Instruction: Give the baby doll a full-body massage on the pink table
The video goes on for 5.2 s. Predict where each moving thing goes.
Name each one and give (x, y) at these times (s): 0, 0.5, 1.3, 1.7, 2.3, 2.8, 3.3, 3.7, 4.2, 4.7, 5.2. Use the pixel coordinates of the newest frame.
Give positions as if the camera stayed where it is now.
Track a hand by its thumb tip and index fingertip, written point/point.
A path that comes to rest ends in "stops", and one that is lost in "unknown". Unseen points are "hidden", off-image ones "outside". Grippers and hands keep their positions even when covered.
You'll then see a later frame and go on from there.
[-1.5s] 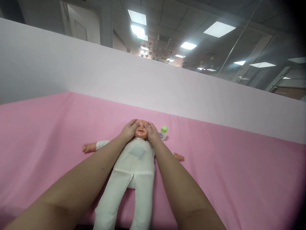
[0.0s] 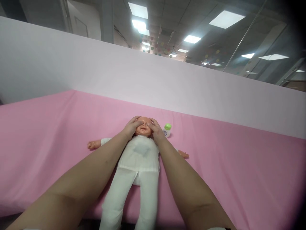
left hand: (144, 122)/(143, 118) (142, 118)/(143, 117) (143, 133)/(141, 126) (144, 131)/(140, 127) (140, 126)/(140, 128) (143, 129)/(140, 128) (139, 125)/(139, 125) (144, 129)/(139, 126) (138, 124)/(138, 126) (143, 128)/(138, 125) (140, 125)/(138, 126)
right hand: (148, 123)/(149, 118) (151, 121)/(149, 117) (147, 133)/(149, 127) (147, 131)/(152, 126) (148, 130)/(150, 127) (147, 131)/(152, 131) (153, 128)/(151, 129) (146, 131)/(152, 131) (153, 128)/(151, 131) (148, 130)/(152, 132) (150, 129)/(152, 131)

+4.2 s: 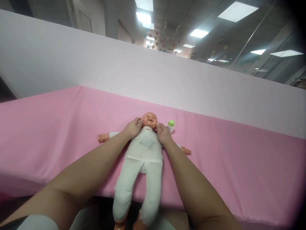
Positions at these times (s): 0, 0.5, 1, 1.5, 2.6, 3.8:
left hand: (143, 119)/(143, 121) (147, 123)/(143, 120) (144, 120)/(143, 121) (148, 124)/(143, 121) (144, 120)/(142, 122) (143, 122)/(140, 119)

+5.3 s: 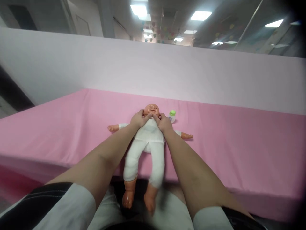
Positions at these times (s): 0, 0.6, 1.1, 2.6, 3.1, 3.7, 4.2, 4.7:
right hand: (154, 114)/(158, 117) (156, 112)/(158, 116) (156, 112)/(158, 116) (174, 114)/(171, 105) (168, 115)/(169, 107) (157, 112)/(156, 103) (142, 123)/(145, 104) (144, 121)/(149, 106)

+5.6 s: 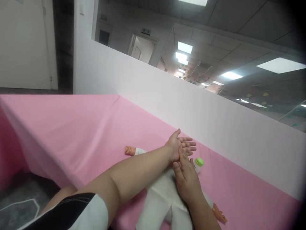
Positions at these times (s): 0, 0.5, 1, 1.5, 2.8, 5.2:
left hand: (179, 130)/(193, 140) (186, 135)/(205, 149) (181, 126)/(196, 139) (183, 128)/(197, 140) (186, 127)/(193, 138) unknown
right hand: (175, 162)/(181, 147) (172, 168)/(184, 147) (176, 159)/(184, 145) (164, 169)/(181, 146) (171, 155)/(185, 140) (173, 162)/(175, 150)

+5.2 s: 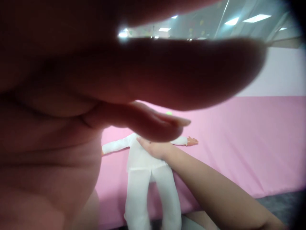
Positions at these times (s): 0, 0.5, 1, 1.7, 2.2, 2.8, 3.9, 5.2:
right hand: (140, 138)/(138, 125) (141, 137)/(138, 131) (148, 149)/(142, 137) (144, 165)/(134, 150) (159, 130)/(158, 134) (159, 131)/(156, 134) (145, 165)/(133, 160) (148, 143)/(147, 145)

